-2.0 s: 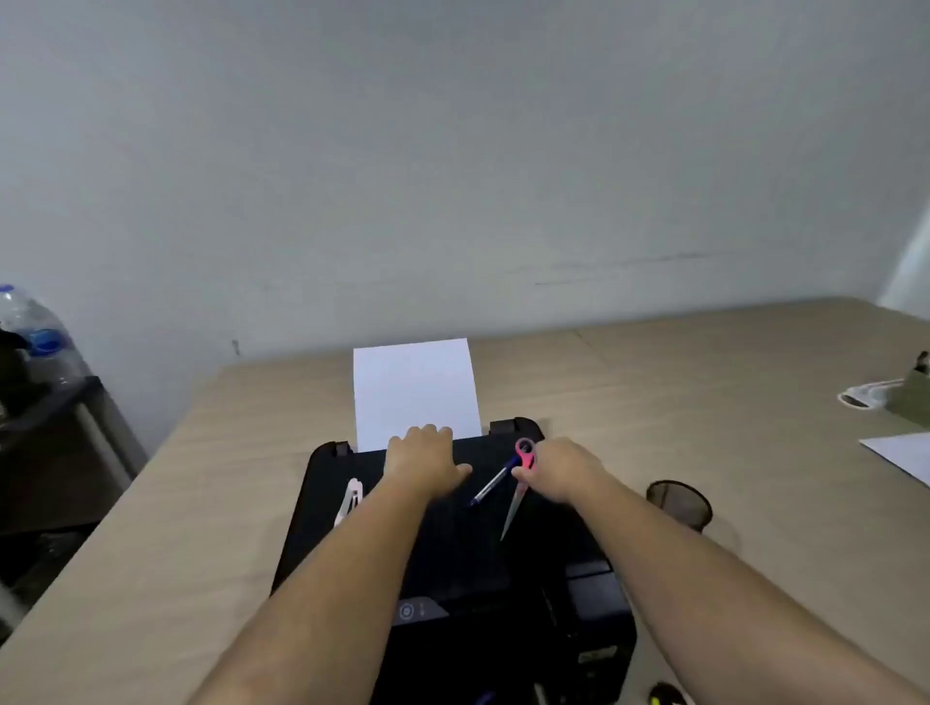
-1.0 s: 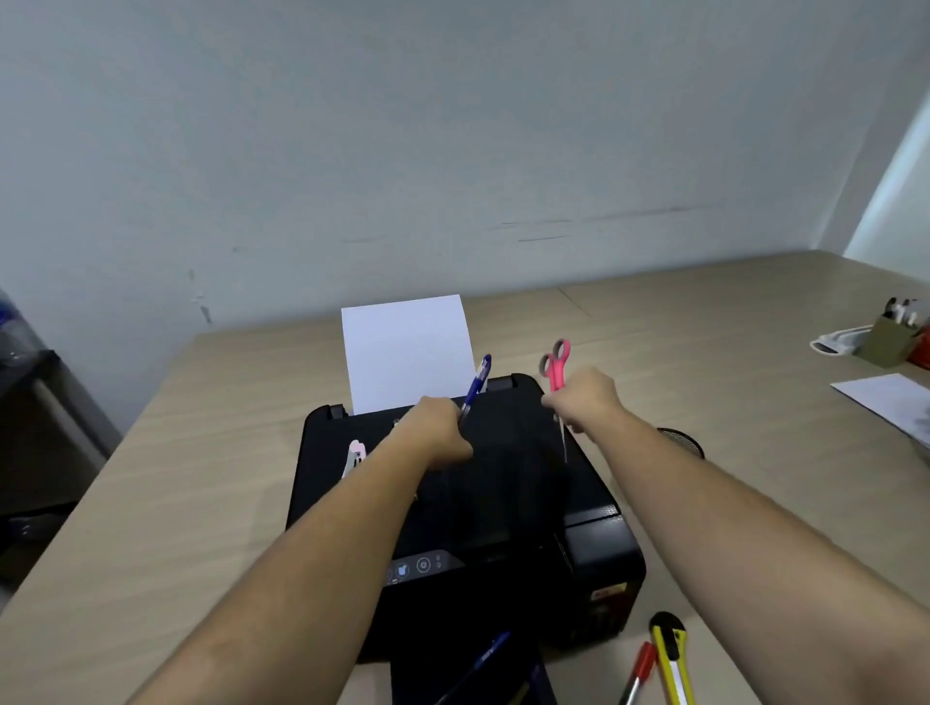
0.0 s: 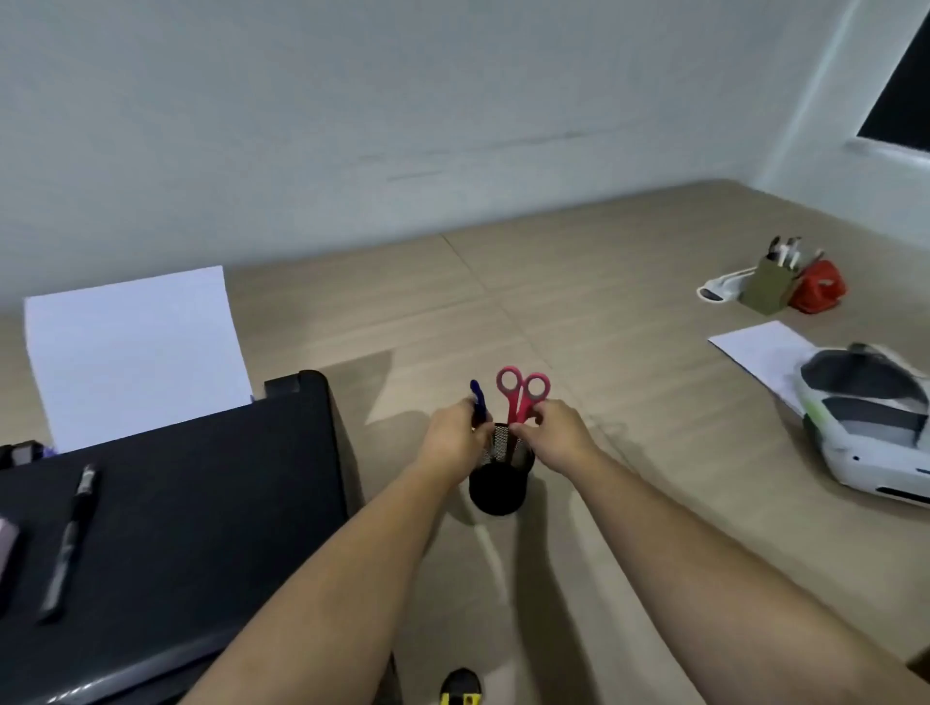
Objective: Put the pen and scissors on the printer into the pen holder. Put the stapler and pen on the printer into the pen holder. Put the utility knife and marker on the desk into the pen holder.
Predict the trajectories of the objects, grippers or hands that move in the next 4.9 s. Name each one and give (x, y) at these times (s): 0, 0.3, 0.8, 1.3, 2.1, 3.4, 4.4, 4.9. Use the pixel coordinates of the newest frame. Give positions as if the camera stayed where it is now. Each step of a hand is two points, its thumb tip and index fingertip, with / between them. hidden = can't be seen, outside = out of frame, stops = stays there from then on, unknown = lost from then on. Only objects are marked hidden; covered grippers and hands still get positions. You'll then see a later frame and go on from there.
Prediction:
pink-handled scissors: (517, 416) (506, 432) (498, 419) stops
blue and white pen: (478, 408) (487, 423) (486, 430) stops
small pale pink stapler: (6, 547) (6, 547) (6, 547) outside (9, 510) (492, 440) (479, 472) (479, 472)
black pen: (70, 541) (70, 541) (70, 541) (67, 536) (141, 458) (525, 435) (494, 421) (494, 421)
yellow utility knife: (461, 690) (461, 690) (461, 690) (461, 690) (461, 690) (461, 690) (461, 690) outside
left hand: (487, 425)/(486, 421) (493, 445)/(487, 435) (418, 406)/(418, 382) outside outside (498, 447)/(482, 447) (498, 622)/(492, 618) outside
right hand: (511, 426)/(514, 425) (501, 452)/(504, 441) (491, 374)/(493, 359) (16, 522)/(44, 509) (105, 475)/(134, 479) (520, 443)/(523, 432) (524, 550)/(528, 537) outside

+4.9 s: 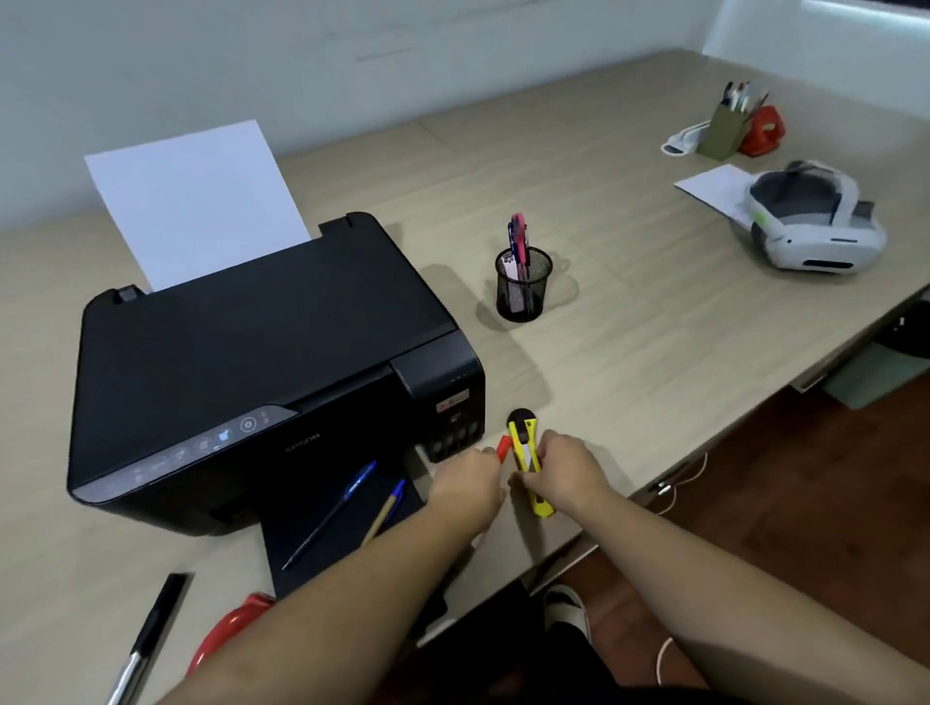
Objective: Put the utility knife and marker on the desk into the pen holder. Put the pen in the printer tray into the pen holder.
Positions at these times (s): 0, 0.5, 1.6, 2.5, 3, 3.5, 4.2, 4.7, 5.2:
yellow utility knife: (529, 461) (572, 403) (537, 251) (533, 258) stops
red-capped marker: (500, 456) (525, 418) (513, 248) (505, 261) stops
blue ballpoint pen: (330, 515) (330, 515) (330, 515) (330, 515) (330, 515) (331, 513) (212, 387) (475, 199) (504, 238)
tan pen with blue cap: (382, 516) (382, 516) (382, 516) (382, 516) (382, 516) (374, 560) (321, 425) (535, 204) (558, 230)
left hand: (500, 476)/(489, 464) (531, 443)/(521, 447) (525, 248)/(518, 259) (480, 212)/(475, 202) (238, 402)/(237, 409) (311, 546)/(297, 535) (235, 438)/(232, 447) (496, 207)/(491, 212) (511, 238)/(513, 249)
right hand: (519, 470)/(541, 459) (557, 413)/(581, 422) (538, 246)/(539, 247) (542, 214)/(546, 193) (323, 405)/(323, 405) (390, 531)/(374, 524) (334, 411)/(326, 399) (534, 204)/(537, 190) (553, 233)/(546, 239)

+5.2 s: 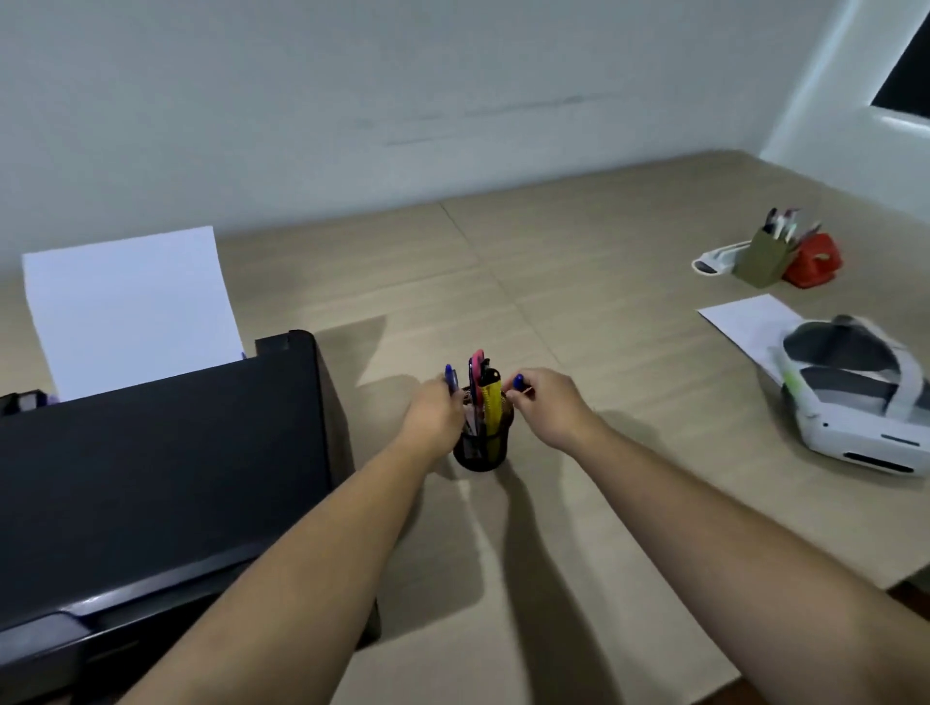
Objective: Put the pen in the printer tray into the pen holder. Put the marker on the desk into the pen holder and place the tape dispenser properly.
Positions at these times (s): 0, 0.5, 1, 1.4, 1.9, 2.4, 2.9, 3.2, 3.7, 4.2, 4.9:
black marker: outside outside outside outside outside outside outside (219, 378) (450, 363) (443, 384) (474, 367)
red tape dispenser: outside outside outside outside outside outside outside (305, 505) (545, 461) (513, 515) (516, 512)
left hand: (459, 390)/(460, 402) (476, 412)/(450, 406) (359, 334)/(349, 329) outside outside outside outside (183, 416)/(179, 411) (468, 382)/(460, 376) (465, 394)/(452, 382) (476, 387)/(475, 372)
right hand: (509, 390)/(503, 394) (497, 406)/(512, 398) (431, 339)/(432, 317) outside outside outside outside (282, 519)/(293, 493) (536, 468)/(543, 455) (520, 516)/(502, 498) (467, 351)/(472, 350)

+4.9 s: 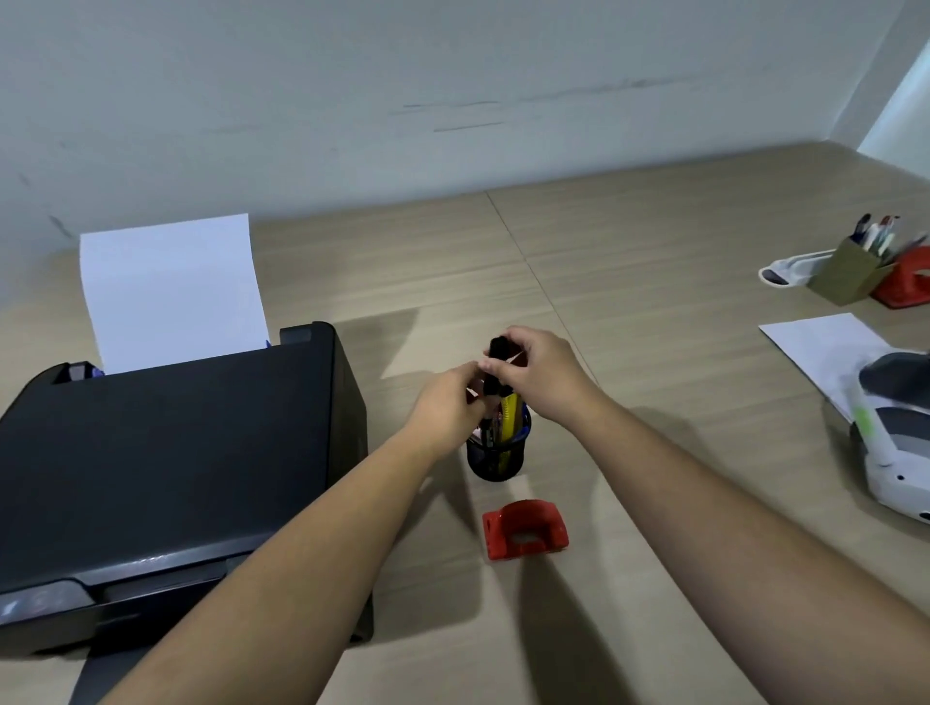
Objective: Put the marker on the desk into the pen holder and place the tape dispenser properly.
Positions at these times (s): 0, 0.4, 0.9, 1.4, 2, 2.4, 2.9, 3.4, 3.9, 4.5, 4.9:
blue ballpoint pen: hidden (506, 434) (506, 434) (485, 404) (483, 400) (483, 400) (483, 400) hidden hidden hidden hidden
black marker: (493, 374) (512, 404) (512, 411) (504, 380) (494, 346) stops
red tape dispenser: (525, 529) (525, 529) (525, 529) (525, 529) (525, 529) (525, 529) (525, 529) (525, 529) (513, 495) (496, 443) (506, 441)
black mesh pen holder: (497, 446) (494, 446) (495, 445) (494, 448) (495, 445) (491, 429) (478, 378) stops
left hand: (489, 397)/(492, 380) (473, 435)/(472, 423) (468, 423)/(464, 411) (468, 423)/(466, 413) (466, 426)/(463, 415) (464, 411)/(461, 400) (453, 359)/(450, 352) (476, 444)/(484, 461) (494, 506)/(489, 501) (472, 451)/(465, 441) (431, 355)/(430, 332)
right hand: (480, 359)/(487, 358) (498, 411)/(497, 404) (507, 403)/(519, 393) (482, 407)/(477, 399) (540, 400)/(544, 396) (505, 404)/(524, 406) (492, 350)/(508, 351) (542, 442)/(549, 450) (534, 503)/(542, 490) (516, 437)/(520, 433) (469, 310)/(465, 324)

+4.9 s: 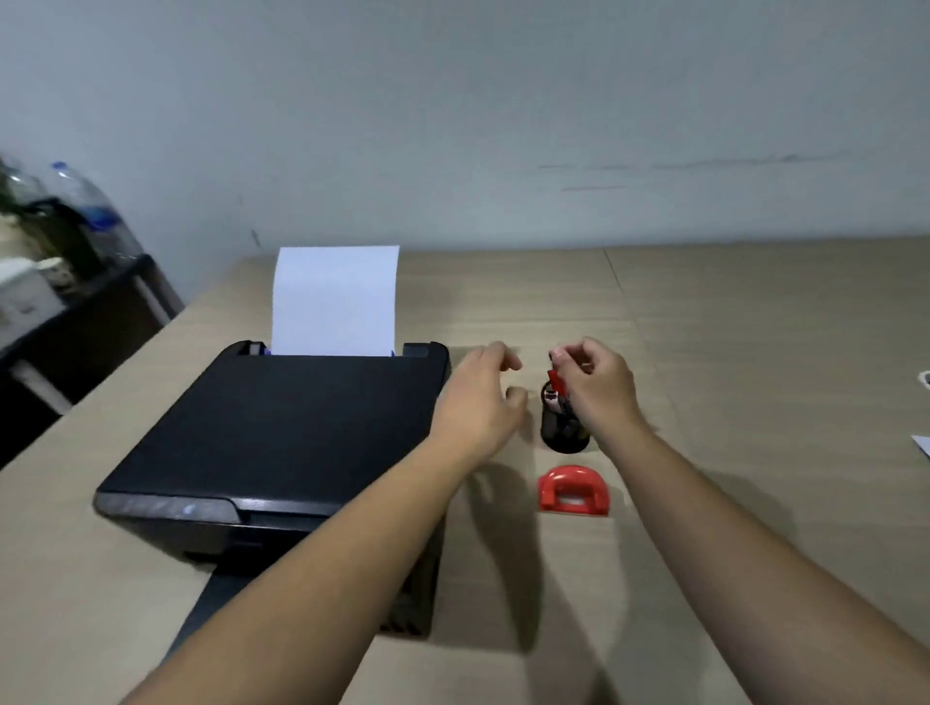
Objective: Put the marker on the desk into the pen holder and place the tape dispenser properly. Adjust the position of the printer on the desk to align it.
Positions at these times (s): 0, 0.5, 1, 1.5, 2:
black printer: (283, 465) (283, 465) (291, 472) (301, 438) (306, 433)
left hand: (511, 383)/(514, 362) (143, 468)/(135, 438) (124, 483)/(98, 455) (149, 445)/(115, 426) (160, 436)/(130, 419)
right hand: (554, 348)/(547, 360) (380, 461)/(412, 438) (355, 495)/(396, 483) (365, 445)/(404, 447) (369, 440)/(403, 437)

